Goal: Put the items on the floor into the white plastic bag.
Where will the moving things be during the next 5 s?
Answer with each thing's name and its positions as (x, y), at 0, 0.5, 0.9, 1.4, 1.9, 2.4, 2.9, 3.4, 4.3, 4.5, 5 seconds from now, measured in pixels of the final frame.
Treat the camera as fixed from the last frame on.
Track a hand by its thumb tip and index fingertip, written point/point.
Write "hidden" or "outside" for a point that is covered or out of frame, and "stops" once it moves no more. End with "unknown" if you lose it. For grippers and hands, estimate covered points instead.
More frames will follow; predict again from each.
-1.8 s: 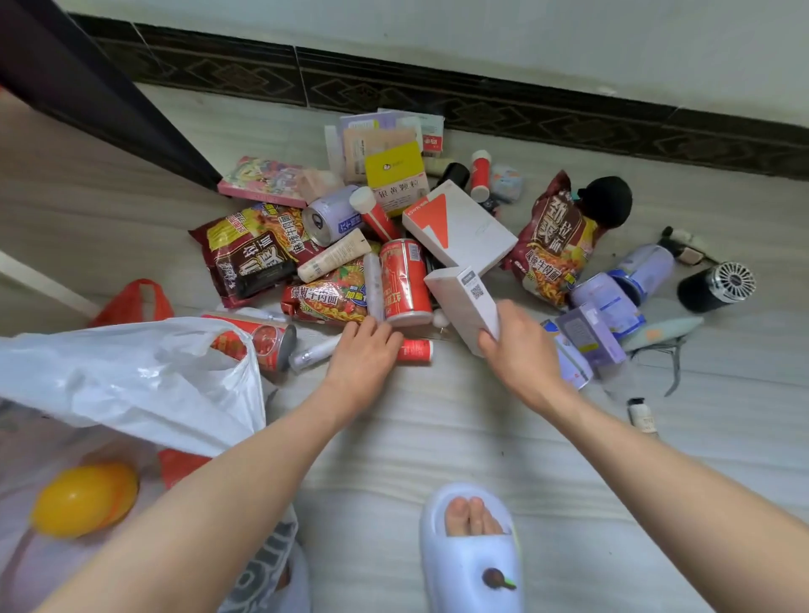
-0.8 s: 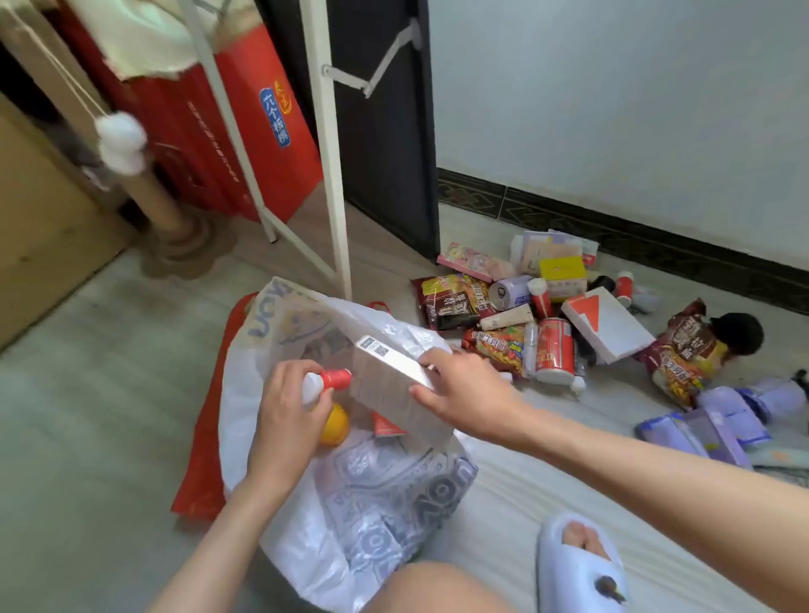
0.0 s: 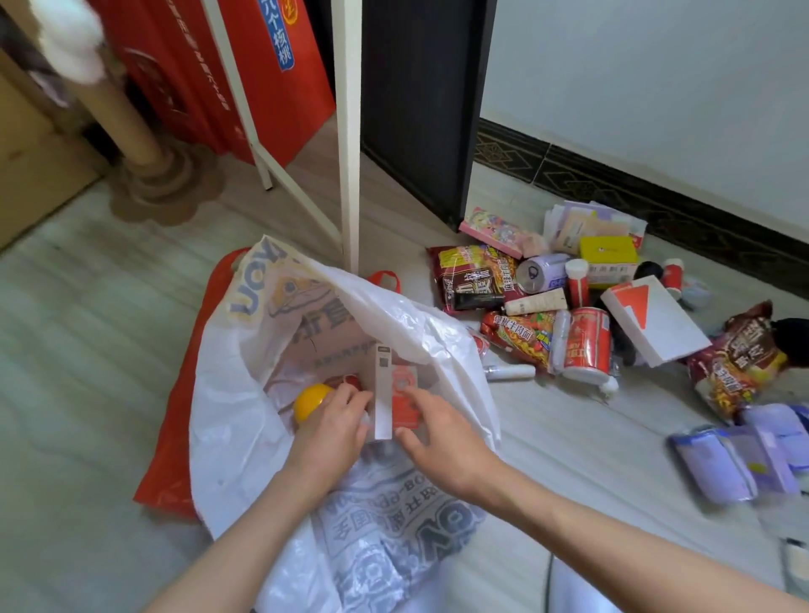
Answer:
red can: (587, 344) (587, 344) (594, 345) (593, 350) (598, 345) (326, 397) (304, 370) (312, 358) (308, 347) stops
white box with orange triangle: (655, 320) (655, 320) (654, 315) (655, 314) (709, 288) (443, 378) (391, 346) (367, 351) (360, 353) stops
translucent plastic tube: (559, 341) (559, 341) (559, 341) (559, 341) (559, 341) (559, 341) (559, 341) (559, 341) (559, 341) (559, 341) (600, 342)
left hand: (359, 448)/(368, 412) (530, 363)/(519, 307) (598, 376)/(619, 301) (616, 380)/(618, 310) (639, 408)/(626, 303) (362, 488)/(321, 341) (332, 402)/(294, 338) (339, 376)/(303, 336) (523, 362)/(528, 314) (499, 376)/(508, 334) (455, 386)/(472, 346)
right hand: (394, 421)/(398, 374) (618, 372)/(619, 317) (655, 345)/(687, 310) (648, 340)/(685, 308) (709, 332)/(754, 286) (461, 448)/(482, 352) (380, 407)/(420, 367) (397, 397)/(394, 383) (602, 371)/(604, 348) (598, 376)/(604, 354) (572, 356)/(597, 332)

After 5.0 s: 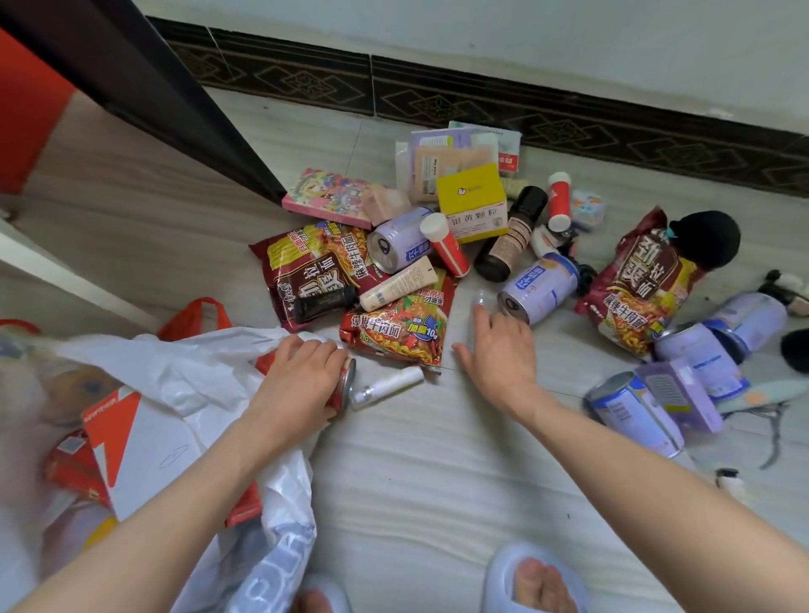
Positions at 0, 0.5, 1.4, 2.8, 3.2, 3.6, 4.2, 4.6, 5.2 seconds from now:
red can: (310, 378) (353, 340) (7, 583) (52, 517) stops
translucent plastic tube: (480, 316) (459, 309) (166, 452) (71, 541) stops
white spray bottle with clear cap: (387, 387) (387, 387) (387, 387) (387, 387) (400, 426) (365, 347) (76, 484) (92, 508) (92, 508)
slim white bottle: (322, 346) (322, 346) (322, 346) hidden hidden (276, 330) (40, 589) (30, 519) (47, 521)
left hand: (319, 426)/(331, 367) (381, 367)/(346, 300) (11, 533)/outside (325, 358)/(322, 303) (316, 375)/(321, 358) (275, 314)/(271, 295) (23, 530)/(14, 542) (29, 526)/(29, 491) (273, 409)/(267, 345)
right hand: (457, 337)/(482, 298) (457, 327)/(463, 300) (124, 494)/(131, 446) (405, 413)/(392, 381) (427, 406)/(427, 415) (358, 368)/(363, 349) (37, 518)/(81, 498) (59, 525)/(51, 490) (394, 359)/(393, 319)

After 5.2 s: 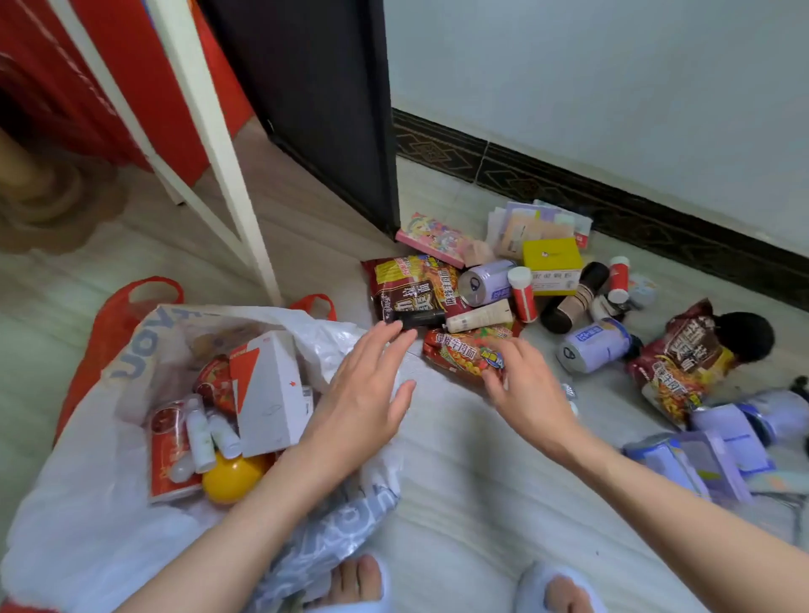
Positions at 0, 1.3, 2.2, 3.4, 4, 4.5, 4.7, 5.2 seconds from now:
black squeeze tube: (418, 320) (223, 496) (217, 551) stops
small clear packet with white ball: (570, 401) (289, 478) (285, 523) stops
beige squeeze tube: (479, 317) (479, 317) (479, 317) (498, 325) (174, 481) (165, 531) (202, 541) (217, 532)
lavender can: (666, 465) (666, 465) (666, 465) (646, 451) (357, 442) (348, 492) (334, 506) (368, 500)
left hand: (412, 377)/(409, 333) (239, 499)/(224, 475) (234, 509)/(230, 469) (485, 336)/(482, 312) (170, 486)/(164, 470) (161, 542)/(164, 525) (208, 551)/(210, 522) (322, 606)/(318, 575)
right hand: (486, 369)/(487, 339) (303, 484)/(297, 453) (314, 482)/(305, 452) (637, 478)/(677, 447) (367, 469)/(364, 376) (345, 518)/(336, 445) (329, 534)/(323, 455) (348, 521)/(378, 463)

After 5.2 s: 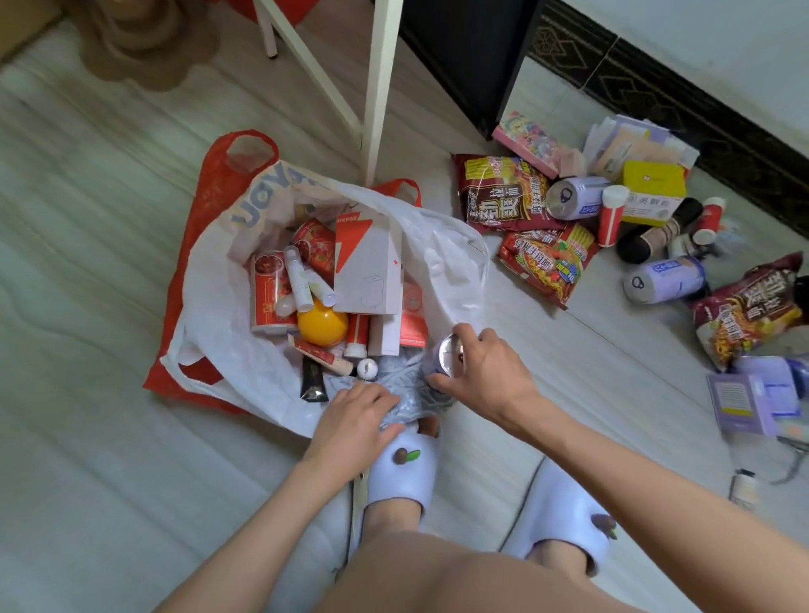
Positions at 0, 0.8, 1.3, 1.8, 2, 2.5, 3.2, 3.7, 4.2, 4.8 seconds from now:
lavender can: (446, 359) (414, 368) stops
purple box with hang tab: (740, 404) (740, 404) (740, 404) (740, 404) (721, 417) (727, 340) (300, 282) (293, 269) (282, 269) (282, 269)
patterned hand cream tube with black cap: (743, 489) (743, 489) (743, 489) (743, 489) (745, 490) (802, 417) (387, 276) (339, 287) (327, 279) (327, 279)
left hand: (397, 429)/(391, 409) (406, 402)/(410, 381) (695, 346)/(754, 309) (709, 391)/(768, 393) (707, 390)/(733, 392) (732, 330)/(747, 323) (284, 304)/(276, 291) (287, 300)/(286, 276) (512, 296)/(503, 244) (628, 311)/(673, 276)
right hand: (430, 370)/(458, 333) (433, 368)/(428, 324) outside (762, 503)/(784, 503) (737, 501)/(746, 505) (804, 423)/outside (391, 274)/(409, 292) (348, 290)/(349, 264) (562, 322)/(570, 263) (777, 389)/outside

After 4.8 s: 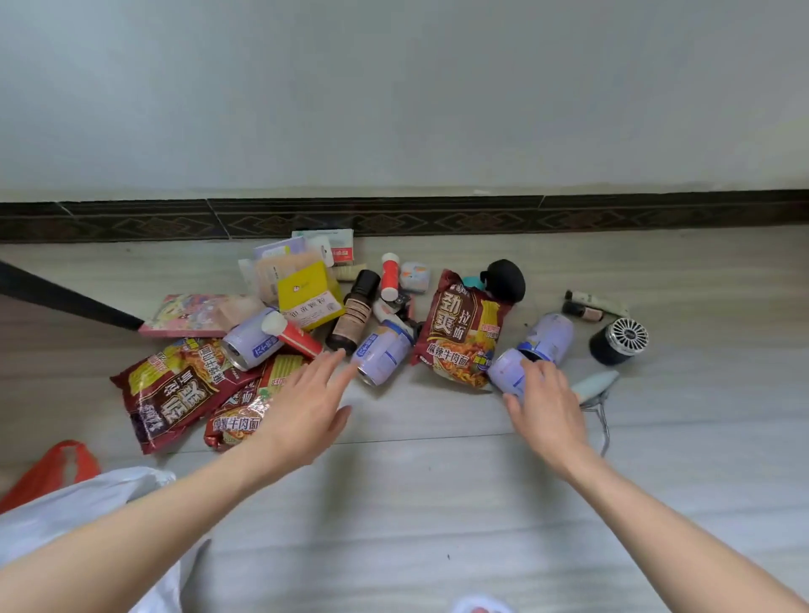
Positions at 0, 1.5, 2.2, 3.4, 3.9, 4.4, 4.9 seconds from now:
lavender can: (382, 351) outside outside outside outside stops
lavender can: (512, 372) (56, 558) outside outside outside stops
pale blue pen-shaped device with orange button: (593, 386) (593, 386) (593, 386) (593, 386) (593, 386) (593, 386) (576, 396)
left hand: (340, 425)/(350, 369) outside outside outside outside (328, 456)/(329, 405) (451, 347)/(430, 331)
right hand: (509, 394)/(526, 363) outside outside outside outside/(46, 605) (468, 404)/(476, 355) (552, 394)/(581, 407)

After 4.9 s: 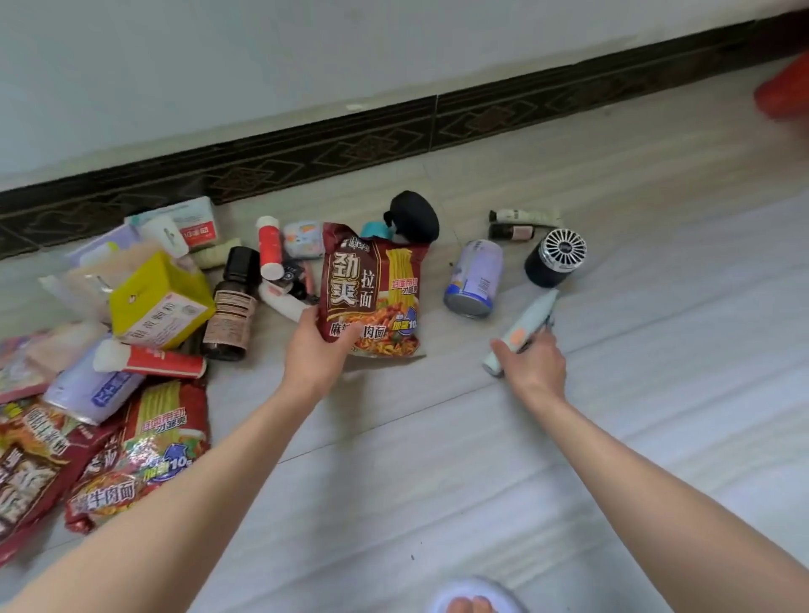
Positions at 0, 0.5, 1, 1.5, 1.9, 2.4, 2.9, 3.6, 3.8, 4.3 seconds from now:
dark red instant noodle packet: (372, 293) (334, 307) hidden hidden outside hidden hidden hidden hidden hidden
pale blue pen-shaped device with orange button: (521, 331) (511, 339) outside outside outside outside hidden hidden hidden hidden
left hand: (359, 320)/(333, 305) (312, 327)/(292, 307) unknown
right hand: (493, 339)/(527, 343) (486, 367)/(489, 372) outside outside outside outside unknown

